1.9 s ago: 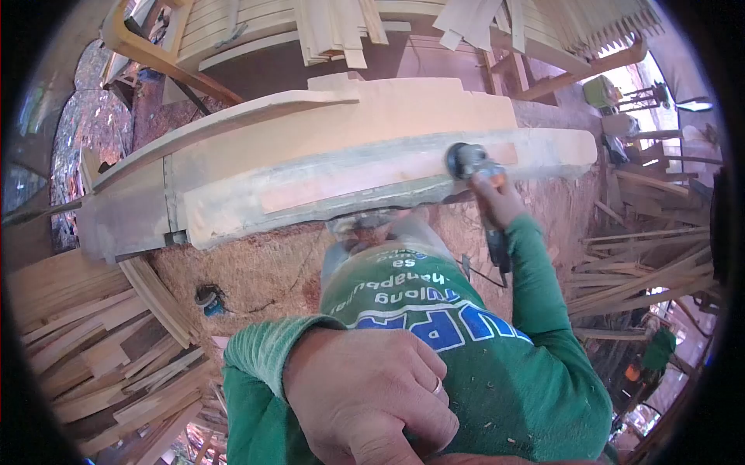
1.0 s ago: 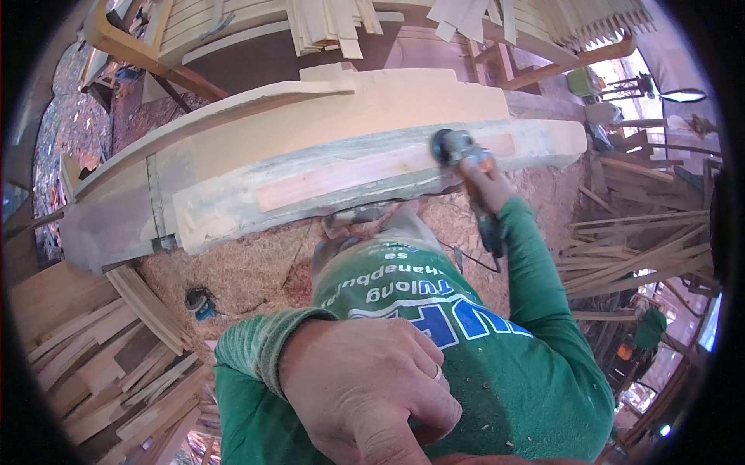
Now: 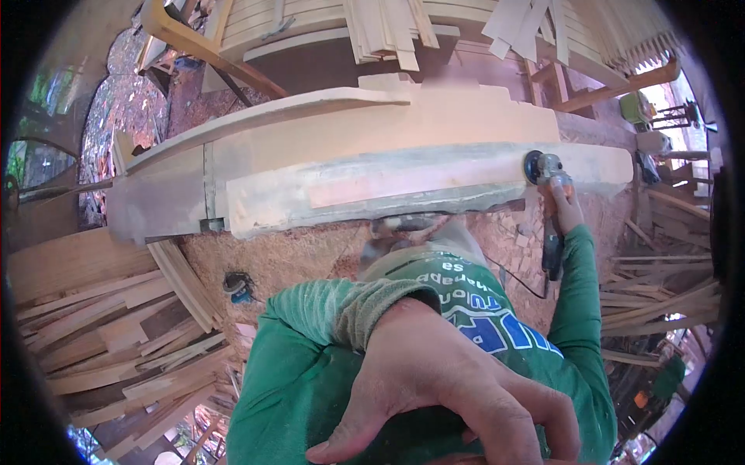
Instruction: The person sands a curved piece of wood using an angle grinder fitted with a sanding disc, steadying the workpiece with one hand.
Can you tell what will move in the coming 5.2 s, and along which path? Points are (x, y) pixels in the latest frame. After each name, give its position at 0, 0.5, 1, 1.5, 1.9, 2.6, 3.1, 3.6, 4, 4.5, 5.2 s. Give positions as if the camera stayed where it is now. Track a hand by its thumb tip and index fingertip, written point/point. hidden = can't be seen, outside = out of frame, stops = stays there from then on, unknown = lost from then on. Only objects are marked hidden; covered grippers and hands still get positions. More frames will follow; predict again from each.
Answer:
orange and grey angle grinder: (558, 192) (413, 194) (353, 204) (383, 198) (522, 195) (543, 189) (405, 196) (327, 204) (410, 185) (530, 187) (580, 195)
thin pale wooden slat: (425, 177) (425, 177) (425, 177) (425, 177) (439, 179) (439, 174) (419, 177) (419, 177) (419, 177) (458, 171) (464, 170)
left hand: (300, 459)/outside (340, 433)/(366, 421) (318, 275)/(321, 269) (326, 228)/(311, 196) (378, 228)/(355, 181) (393, 214)/(361, 171) (308, 219)/(277, 201) (287, 233)/(281, 226) (320, 205)/(318, 198) (364, 159)/(353, 150) (359, 156)/(350, 151)
right hand: (554, 180)/(553, 177) (392, 201)/(414, 179) (331, 220)/(363, 185) (360, 212)/(399, 181) (508, 191)/(525, 185) (538, 185)/(542, 165) (390, 207)/(407, 171) (308, 220)/(332, 180) (387, 195)/(423, 167) (519, 180)/(535, 174) (577, 181)/(576, 181)

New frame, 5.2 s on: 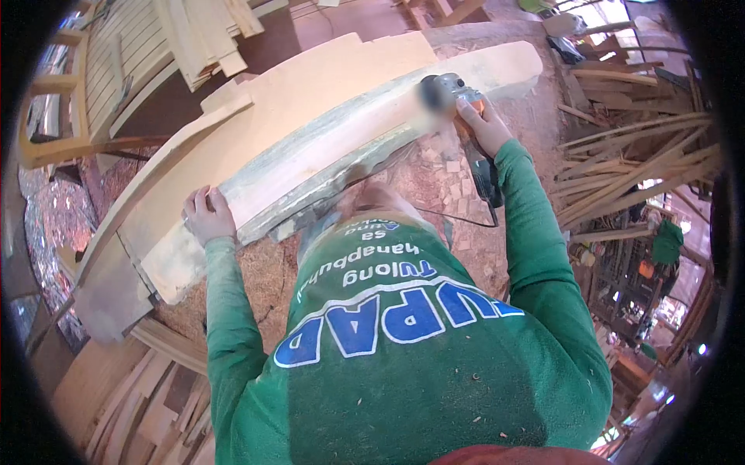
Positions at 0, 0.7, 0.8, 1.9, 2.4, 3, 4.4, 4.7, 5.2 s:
orange and grey angle grinder: (470, 116) (329, 186) (301, 202) (205, 257) (308, 181) (470, 110) (271, 215) (319, 175) (391, 140)
thin pale wooden slat: (326, 145) (295, 168) (278, 178) (305, 166) (305, 166) (323, 151) (364, 115) (364, 115) (328, 150)
left hand: (214, 191)/(207, 189) (205, 206)/(197, 199) (185, 224)/(177, 219) (184, 282)/(173, 278) (257, 232)/(232, 209) (281, 215)/(258, 184) (320, 274)/(317, 269) (315, 266)/(311, 260) (266, 205)/(247, 191)
right hand: (457, 103)/(462, 100) (306, 198)/(328, 160) (281, 218)/(307, 174) (197, 279)/(206, 230) (282, 197)/(316, 155) (461, 98)/(460, 96) (258, 246)/(256, 189) (303, 217)/(305, 143) (371, 154)/(389, 122)

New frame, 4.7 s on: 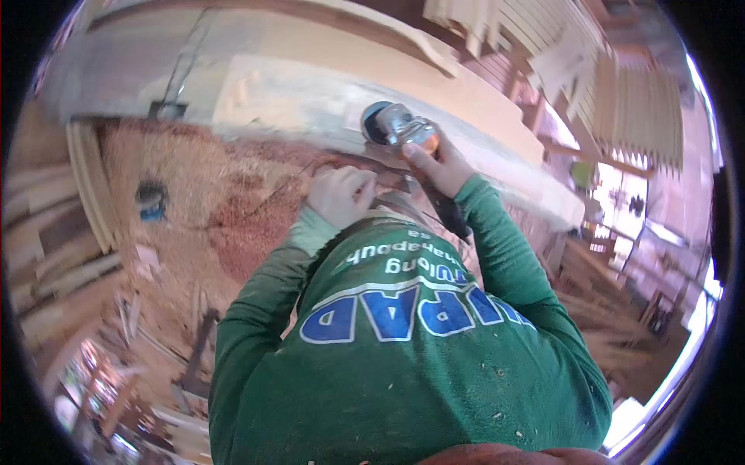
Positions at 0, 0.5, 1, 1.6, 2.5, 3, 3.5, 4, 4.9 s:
orange and grey angle grinder: (420, 142) (443, 164) (478, 186) (479, 209) (438, 176) (340, 138) (270, 126) (280, 129) (449, 184)
thin pale wooden slat: (448, 137) (397, 140) (384, 136) (387, 136) (359, 135) (335, 131) (335, 131) (335, 131) (386, 143)
left hand: (370, 183)/(371, 178) (339, 133)/(336, 114) (336, 130)/(333, 113) (345, 135)/(343, 118) (286, 130)/(278, 107) (241, 119)/(235, 104) (211, 127)/(205, 113) (241, 125)/(238, 107) (311, 109)/(304, 86)
right hand: (405, 150)/(418, 123) (433, 159)/(445, 156) (478, 172)/(477, 175) (486, 201)/(487, 198) (431, 168)/(442, 161) (321, 138)/(351, 122) (249, 131)/(281, 110) (261, 134)/(298, 109) (441, 174)/(459, 172)

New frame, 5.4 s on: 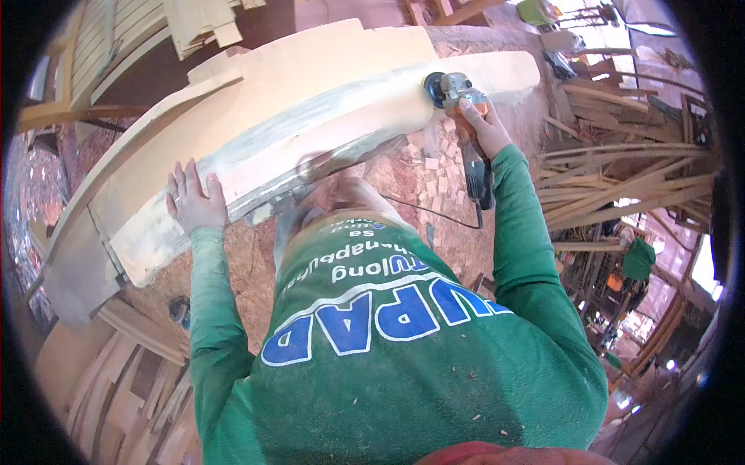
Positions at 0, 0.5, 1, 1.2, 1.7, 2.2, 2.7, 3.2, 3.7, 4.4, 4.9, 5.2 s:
orange and grey angle grinder: (469, 114) (323, 164) (197, 226) (182, 228) (245, 192) (374, 138) (460, 117) (463, 115) (428, 143) (274, 197) (211, 229) (203, 225)
thin pale wooden slat: (324, 137) (230, 195) (183, 234) (183, 234) (196, 216) (268, 161) (307, 134) (316, 135) (289, 154) (233, 197) (243, 194) (243, 194)
left hand: (212, 177)/(191, 161) (226, 218)/(212, 197) (161, 269)/(159, 260) (165, 273)/(167, 271) (182, 220)/(177, 220) (216, 178)/(203, 187) (211, 171)/(201, 187) (198, 170)/(182, 163) (199, 171)/(186, 162) (182, 189)/(171, 180) (154, 239)/(141, 234) (161, 251)/(147, 244)
right hand: (461, 103)/(463, 96) (299, 175)/(319, 135) (180, 252)/(197, 194) (168, 258)/(182, 200) (219, 214)/(253, 161) (347, 138)/(374, 117) (448, 103)/(454, 100) (448, 109)/(457, 103) (411, 138)/(422, 121) (247, 218)/(276, 164) (193, 254)/(210, 196) (185, 253)/(208, 190)

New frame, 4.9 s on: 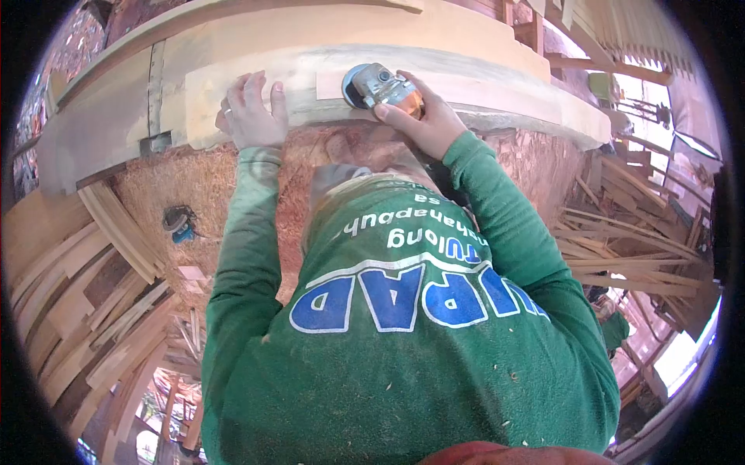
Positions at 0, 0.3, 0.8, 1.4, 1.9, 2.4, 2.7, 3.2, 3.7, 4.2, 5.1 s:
orange and grey angle grinder: (404, 103) (391, 95) (531, 127) (528, 123) (456, 104) (526, 122) (472, 114) (370, 101) (548, 145) (480, 120) (467, 113)
thin pale wooden slat: (440, 93) (440, 93) (440, 101) (408, 99) (408, 99) (408, 99) (408, 99) (408, 99) (408, 99) (445, 91) (436, 91)
left hand: (280, 86)/(262, 73) (282, 103)/(262, 88) (415, 109)/(393, 79) (481, 168)/(475, 166) (448, 174)/(442, 171) (445, 176)/(439, 174) (430, 173)/(427, 171) (386, 180)/(382, 178) (411, 135)/(408, 113) (310, 102)/(295, 76) (350, 93)/(339, 73)
right hand: (379, 113)/(402, 77) (367, 107)/(400, 71) (541, 113)/(527, 111) (533, 109)/(521, 108) (445, 86)/(442, 83) (533, 109)/(519, 108) (468, 101)/(466, 99) (342, 103)/(359, 76) (557, 131)/(544, 126) (471, 120)/(483, 104) (452, 115)/(477, 101)

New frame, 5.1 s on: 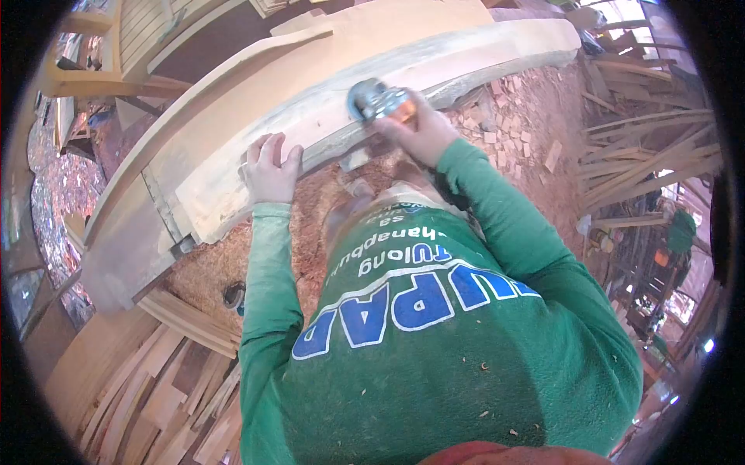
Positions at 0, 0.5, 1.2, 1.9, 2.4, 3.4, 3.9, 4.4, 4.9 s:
orange and grey angle grinder: (398, 110) (460, 89) (539, 64) (565, 80) (564, 133) (411, 84) (295, 145) (392, 91) (490, 55)
thin pale wooden slat: (367, 105) (383, 93) (434, 71) (437, 70) (434, 78) (369, 93) (369, 93) (386, 85) (416, 70)
left hand: (297, 149)/(279, 137) (329, 123)/(311, 114) (416, 94)/(401, 70) (417, 91)/(404, 68) (417, 91)/(409, 87) (253, 189)/(231, 182) (238, 193)/(221, 181) (315, 114)/(303, 112) (344, 89)/(325, 98)
right hand: (379, 125)/(407, 91) (444, 94)/(450, 74) (532, 54)/(532, 55) (558, 69)/(554, 69) (555, 127)/(559, 124) (394, 93)/(402, 69) (280, 174)/(297, 122) (377, 104)/(402, 74) (479, 52)/(486, 49)

